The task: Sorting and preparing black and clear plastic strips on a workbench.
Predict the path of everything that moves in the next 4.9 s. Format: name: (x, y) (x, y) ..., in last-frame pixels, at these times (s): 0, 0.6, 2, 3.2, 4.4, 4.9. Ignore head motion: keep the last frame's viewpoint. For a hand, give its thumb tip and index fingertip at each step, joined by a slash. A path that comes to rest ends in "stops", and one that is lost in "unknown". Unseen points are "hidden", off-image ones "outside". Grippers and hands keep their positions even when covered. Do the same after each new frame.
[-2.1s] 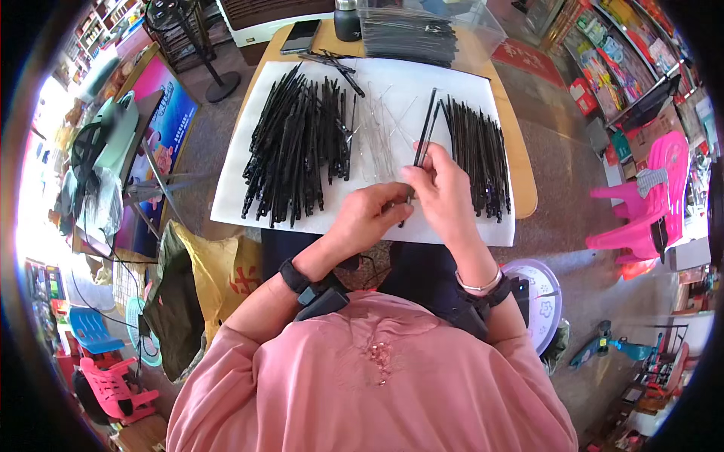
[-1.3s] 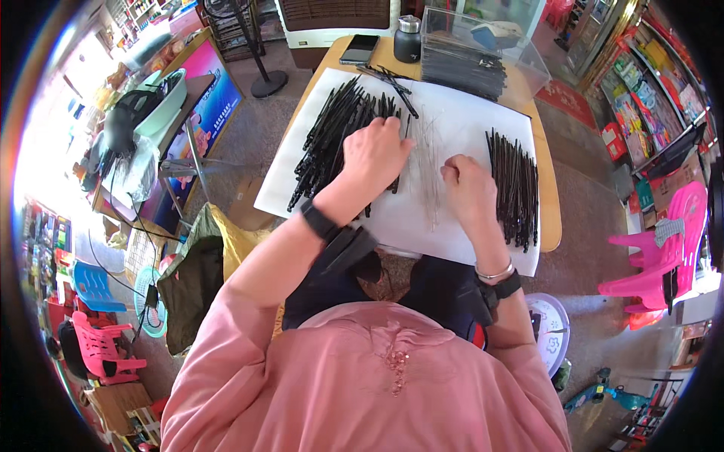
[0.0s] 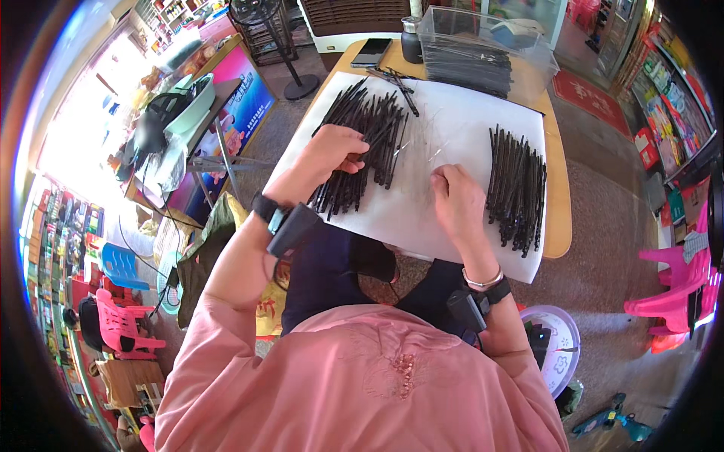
black hinged rib strip: (360, 147) (416, 169) (432, 162) (435, 174) (436, 164) (427, 172)
thin clear strip: (436, 164) (427, 165) (489, 170) (458, 165) (472, 170) (476, 171)
left hand: (366, 145)/(364, 143) (377, 200)/(384, 195) (424, 192)/(429, 187) (423, 200)/(428, 193) (430, 199)/(425, 200) (435, 203)/(433, 203)
right hand: (438, 177)/(439, 178) (424, 174)/(424, 177) (480, 184)/(479, 183) (448, 173)/(445, 175) (455, 183)/(454, 180) (455, 190)/(450, 185)

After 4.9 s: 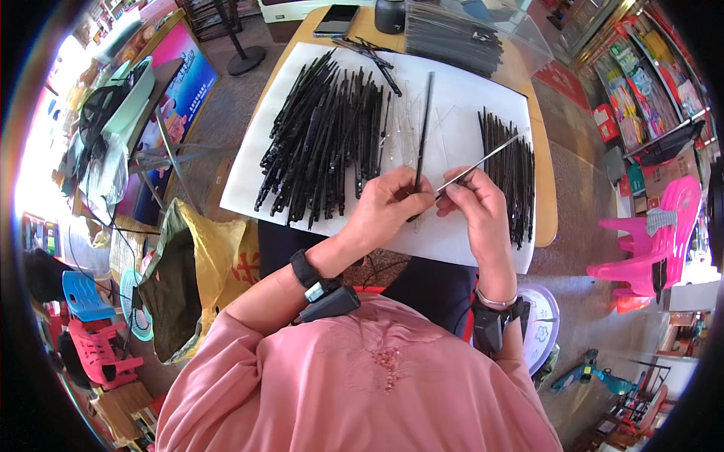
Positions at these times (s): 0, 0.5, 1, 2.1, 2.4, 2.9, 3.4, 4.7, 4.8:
black hinged rib strip: (420, 164) (416, 174) (407, 175) hidden hidden hidden hidden hidden hidden
thin clear strip: (475, 165) (483, 165) (455, 157) hidden hidden hidden hidden hidden hidden
bundle of black rib strips: (510, 172) (510, 172) (510, 172) (499, 169) (525, 154) (545, 163) (549, 175) (553, 191) (544, 188)
left hand: (429, 199)/(426, 199) (439, 202)/(443, 192) (430, 199)/(431, 190) (496, 162)/(483, 167) (507, 170)/(507, 139) (516, 195)/(516, 144) (518, 207)/(519, 149) (519, 229)/(528, 198) (512, 231)/(521, 192)
right hand: (453, 186)/(445, 179) (463, 182)/(455, 184) (444, 173)/(446, 182) (498, 143)/(504, 161) (510, 141)/(515, 140) (517, 175)/(536, 146) (519, 172)/(535, 148) (529, 202)/(540, 151) (521, 191)/(526, 168)

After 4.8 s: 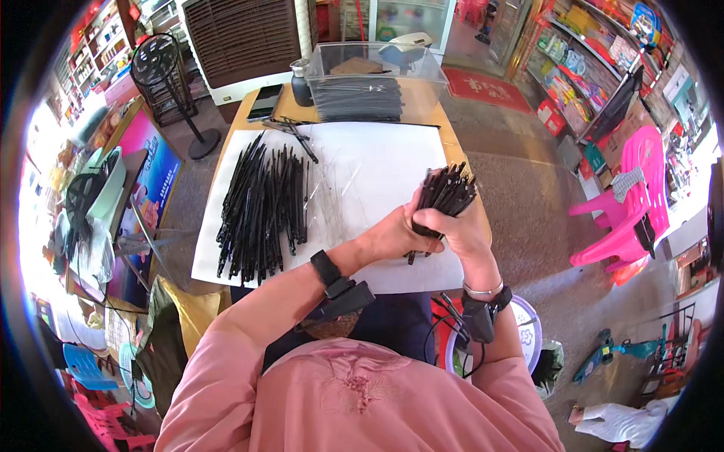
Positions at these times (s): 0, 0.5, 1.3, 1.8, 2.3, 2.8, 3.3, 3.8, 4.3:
bundle of black rib strips: (439, 206) (425, 202) (338, 37) (360, 72) (371, 79) (365, 76) stops
black hinged rib strip: (300, 139) (300, 139) (300, 139) (300, 139) (300, 139) (300, 139) (308, 136) (320, 135) (294, 180)
left hand: (438, 252)/(442, 216) (306, 227)/(307, 208) (210, 229)/(208, 224) (218, 232)/(215, 229) (220, 237)/(216, 231) (224, 232)/(220, 227) (226, 230)/(224, 226) (226, 225)/(225, 223) (243, 226)/(243, 219)
right hand: (419, 215)/(421, 194) (426, 187)/(431, 184) (353, 48)/(350, 29) (357, 81)/(355, 66) (400, 64)/(407, 75) (355, 33)/(358, 32) (311, 140)/(316, 133) (317, 130)/(325, 129) (301, 190)/(314, 192)

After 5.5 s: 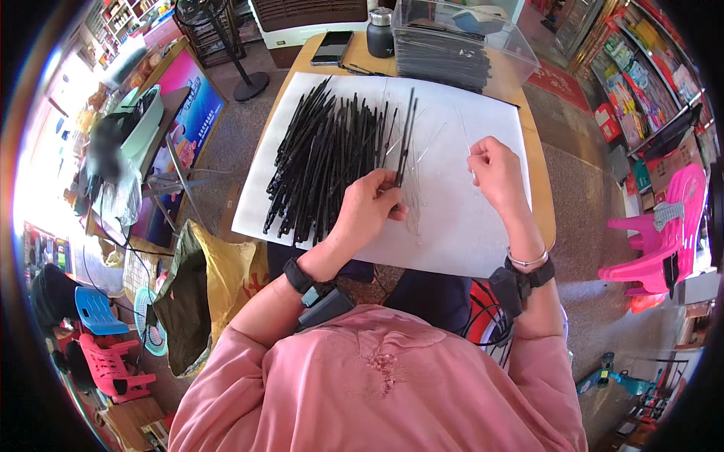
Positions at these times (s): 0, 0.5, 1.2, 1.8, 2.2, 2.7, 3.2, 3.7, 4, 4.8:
black hinged rib strip: (404, 153) (408, 148) (419, 154) (413, 152) (394, 146) (392, 142) (392, 146) (392, 150) (395, 150) (478, 155)
thin clear strip: (467, 141) (450, 115) (434, 137) (435, 133) (434, 131) (421, 124) (446, 131) (442, 127) (436, 126) hidden
left hand: (399, 191)/(401, 182) (412, 186)/(413, 169) (414, 192)/(420, 173) (418, 190)/(417, 184) (407, 181)/(407, 174) (410, 175)/(409, 164) (421, 175)/(422, 170) (417, 175)/(421, 165) (418, 176)/(418, 163) (343, 173)/(340, 162)
right hand: (474, 160)/(480, 156) (442, 135)/(437, 135) (430, 150)/(425, 154) (431, 150)/(426, 151) (437, 188)/(418, 151) (432, 173)/(415, 142) (439, 150)/(437, 148) (431, 147)/(428, 151) (429, 140)/(430, 149) (466, 126)/(479, 127)

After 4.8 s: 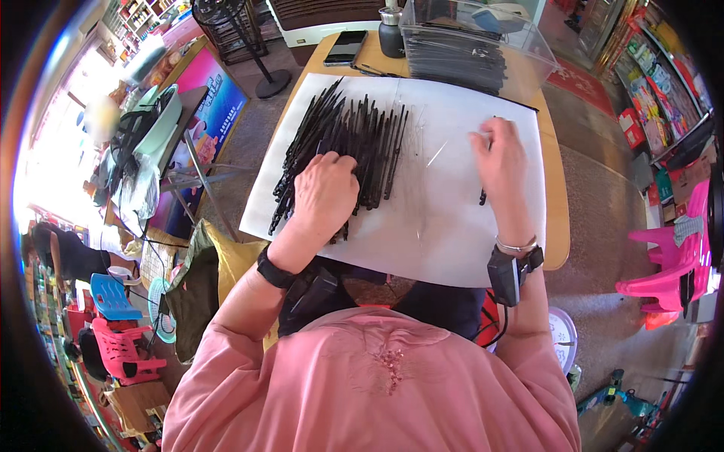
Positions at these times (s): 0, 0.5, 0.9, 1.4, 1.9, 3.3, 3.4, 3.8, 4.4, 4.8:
black hinged rib strip: (488, 164) (478, 151) stops
black hinged rib strip: (322, 153) (314, 140) (301, 159) (373, 182) (399, 150) (413, 154) (412, 154) (407, 155) (411, 156) (401, 164)
thin clear strip: hidden (442, 152) (418, 174) (433, 158) (448, 142) (484, 186) (481, 179) (455, 134) (457, 122) (453, 129)
left hand: (351, 176)/(349, 165) (324, 165)/(319, 165) (325, 172)/(330, 176) (383, 226)/(370, 213) (405, 195)/(409, 189) (410, 197)/(416, 188) (410, 197)/(416, 188) (407, 195)/(412, 181) stops
right hand: (480, 131)/(495, 132) (444, 158)/(453, 160) (419, 163)/(435, 165) (386, 169)/(372, 179) (444, 145)/(444, 155) (484, 190)/(477, 184) (482, 184)/(474, 178) (465, 123)/(458, 124) (459, 120)/(451, 124) unknown

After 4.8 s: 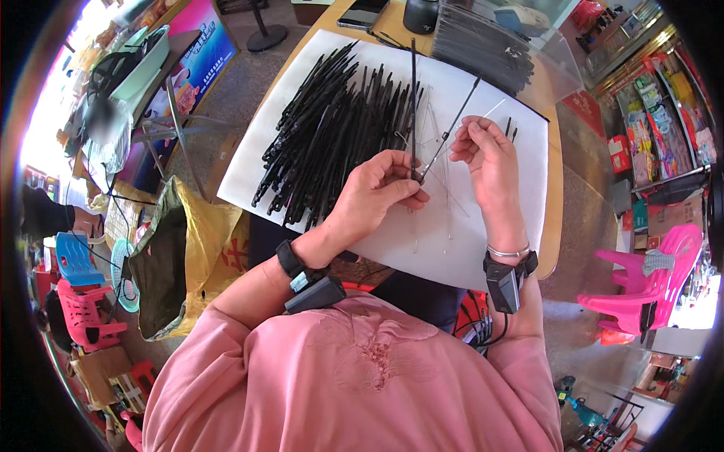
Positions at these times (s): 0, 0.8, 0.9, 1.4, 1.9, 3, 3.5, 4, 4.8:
black hinged rib strip: (414, 147) (437, 158) (443, 158) (406, 143) (386, 153) (492, 168) (535, 186) stops
thin clear strip: (473, 121) (457, 134) (459, 134) (454, 122) (450, 134) hidden hidden hidden hidden
black hinged rib strip: (412, 127) (412, 127) (412, 127) (412, 127) (412, 127) (412, 127) (405, 132) (413, 120) (426, 126)
thin clear strip: hidden hidden hidden hidden hidden hidden (441, 153) (476, 140) (482, 128)
left hand: (414, 185)/(418, 168) (419, 196)/(424, 180) (419, 197)/(425, 181) (414, 173)/(406, 172) (423, 167)/(422, 160) (430, 197)/(423, 184) (391, 169)/(383, 154) (386, 152)/(380, 142) (421, 170)/(424, 165)

